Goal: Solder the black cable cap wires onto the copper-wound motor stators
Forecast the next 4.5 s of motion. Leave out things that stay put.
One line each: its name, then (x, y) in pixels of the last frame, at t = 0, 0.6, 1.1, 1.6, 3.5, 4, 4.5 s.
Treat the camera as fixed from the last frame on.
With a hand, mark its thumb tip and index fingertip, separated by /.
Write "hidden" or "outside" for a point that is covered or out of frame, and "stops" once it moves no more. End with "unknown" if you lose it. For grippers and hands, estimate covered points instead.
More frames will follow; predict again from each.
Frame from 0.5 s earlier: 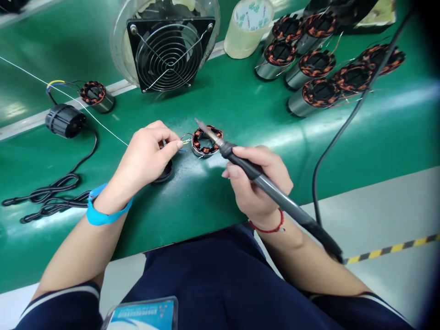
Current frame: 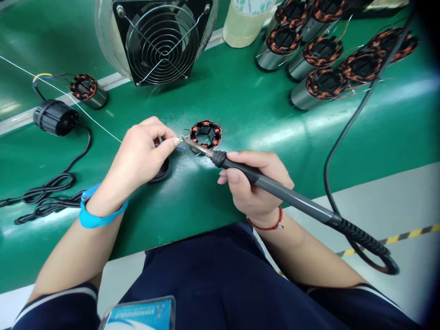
soldering iron: (272, 186) (272, 188) (275, 174) (273, 189) hidden (219, 149) (219, 151)
copper-wound motor stator: (206, 137) (206, 137) (206, 137) (206, 137) (206, 137) (194, 142) (197, 137)
thin silver solder wire: (102, 127) (101, 127) (98, 128) (99, 130) (104, 137) (92, 118) (93, 121)
left hand: (177, 140)/(176, 147) (175, 138)/(174, 147) (176, 138)/(173, 147) (175, 137)/(174, 147) (171, 141)/(178, 153) (179, 138)/(182, 144) (180, 145)/(184, 152)
right hand: (223, 172)/(226, 158) (223, 172)/(226, 158) (221, 157)/(224, 134) (222, 170)/(223, 154) unknown

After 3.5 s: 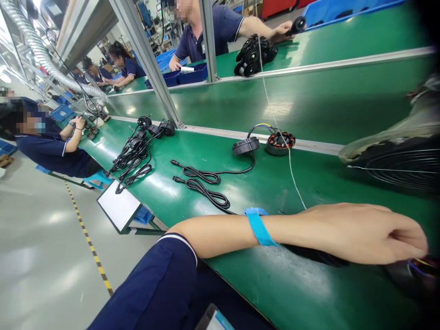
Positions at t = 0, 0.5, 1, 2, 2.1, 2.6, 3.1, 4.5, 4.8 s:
copper-wound motor stator: (416, 273) (433, 272) (426, 262) outside stops
black cable cap with cord: hidden (350, 255) (373, 253) (357, 259) hidden hidden hidden (394, 260) (396, 258)
thin silver solder wire: (292, 174) (373, 176) (378, 184) (361, 177) (353, 174) (325, 160) (321, 165) (376, 201) (377, 203)
left hand: (416, 246)/(411, 264) outside outside/(435, 276) outside/(410, 267) (434, 263)/(408, 269) (404, 258)/(406, 276) (400, 258)/(411, 276) outside/(430, 282) outside/(431, 282)

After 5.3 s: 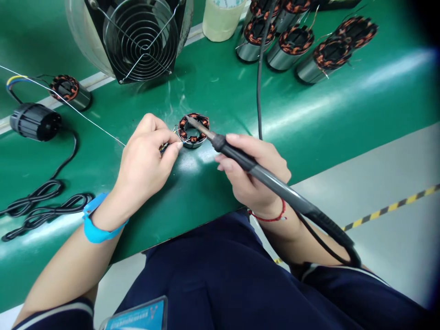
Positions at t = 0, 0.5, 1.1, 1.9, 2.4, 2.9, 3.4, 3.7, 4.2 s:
soldering iron: (265, 176) (222, 153) (200, 143) (204, 140) (208, 141) (197, 148) (222, 135) (227, 138) (229, 122)
copper-wound motor stator: (194, 130) (190, 131) (187, 139) (182, 139) (182, 140) (174, 142) (67, 100) (75, 102) (74, 16)
black cable cap with cord: (163, 149) (163, 149) (147, 168) (160, 154) (154, 157) (161, 173) (56, 145) (66, 141) (79, 75)
copper-wound motor stator: (69, 92) (69, 92) (69, 92) (69, 92) (69, 92) (69, 92) (69, 92) (69, 92) (92, 31)
black cable cap with cord: (35, 122) (35, 122) (35, 122) (35, 122) (35, 122) (35, 122) (35, 122) (35, 122) (86, 83)
thin silver solder wire: (104, 130) (99, 130) (61, 127) (45, 113) (23, 105) (53, 113) outside outside hidden
left hand: (178, 144)/(179, 149) (177, 143)/(179, 148) (162, 143)/(158, 153) (176, 126)/(164, 129) (176, 138)/(159, 142) (180, 139)/(170, 154) (56, 107)/(47, 100) (82, 101)/(79, 102) (66, 6)/(51, 0)
right hand: (222, 165)/(227, 141) (195, 146)/(185, 119) (186, 149)/(173, 120) (192, 137)/(179, 112) (198, 136)/(183, 110) (184, 144)/(171, 122) (199, 134)/(194, 103) (203, 130)/(195, 107) (210, 114)/(204, 98)

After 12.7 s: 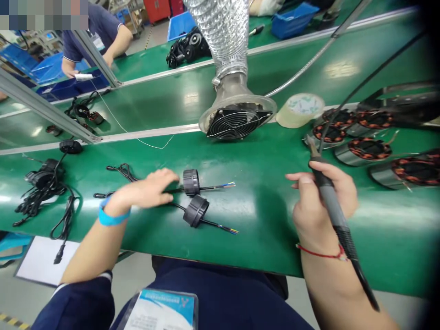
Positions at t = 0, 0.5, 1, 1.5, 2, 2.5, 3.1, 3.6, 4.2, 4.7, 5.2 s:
soldering iron: (331, 202) (322, 202) outside (325, 149) (246, 194) (245, 190) (255, 189) (252, 186) (251, 189) (278, 184) (273, 197)
copper-wound motor stator: (329, 134) (329, 134) (329, 134) (315, 143) (231, 187) (232, 185) (239, 182) (240, 181) (239, 183) (256, 180) (253, 181)
black cable cap with cord: (191, 182) (191, 182) (191, 182) (191, 182) (191, 182) (191, 182) (191, 182) (191, 182) (191, 182) (191, 182) (203, 197)
thin silver solder wire: (141, 140) (140, 136) (161, 148) (165, 154) (171, 150) (171, 150) (171, 150) (171, 150) (171, 150) (171, 150) (186, 149)
left hand: (172, 190)/(180, 178) (175, 140)/(176, 146) (205, 165)/(200, 172) (217, 181)/(215, 181) (214, 182)/(210, 188) (228, 175)/(217, 179) (220, 175)/(222, 174) (232, 189)/(226, 196) (233, 178)/(226, 185) (208, 239)/(208, 246) (224, 192)/(215, 197)
right hand: (301, 177)/(307, 164) (295, 179)/(298, 165) outside (310, 147)/(309, 136) (236, 202)/(228, 185) (228, 197)/(229, 178) (228, 192)/(242, 170) (228, 189)/(239, 169) (232, 194)/(237, 171) (252, 193)/(266, 160) (248, 189)/(254, 167)

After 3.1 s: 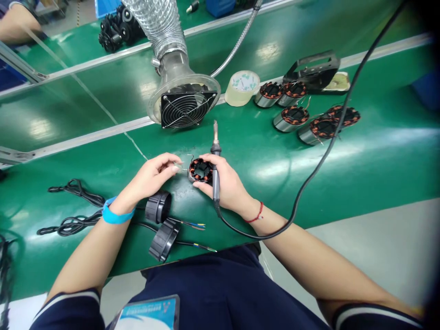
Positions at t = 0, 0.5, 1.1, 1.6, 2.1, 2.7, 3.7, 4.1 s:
soldering iron: (216, 174) (213, 172) (213, 175) (233, 165) (229, 181) (219, 181) (270, 195) (269, 196)
copper-wound motor stator: (200, 171) (200, 170) (200, 173) (214, 166) stops
black cable cap with cord: (158, 207) (158, 207) (158, 207) (158, 207) (167, 198) (166, 198) (174, 174) (178, 170)
thin silver solder wire: (132, 142) (132, 142) (132, 142) (132, 142) (131, 150) (121, 154) (143, 140) (147, 143)
left hand: (180, 169)/(184, 167) (194, 182)/(191, 189) (193, 169)/(189, 178) (183, 239)/(185, 245) (186, 187)/(180, 194) (179, 172)/(175, 180) (187, 165)/(185, 170) (187, 166)/(186, 169)
right hand: (193, 184)/(200, 159) (193, 180)/(198, 158) (198, 184)/(197, 161) (213, 180)/(218, 144) (207, 179)/(207, 155) (191, 180)/(200, 153) (234, 178)/(233, 161) (237, 183)/(237, 173)

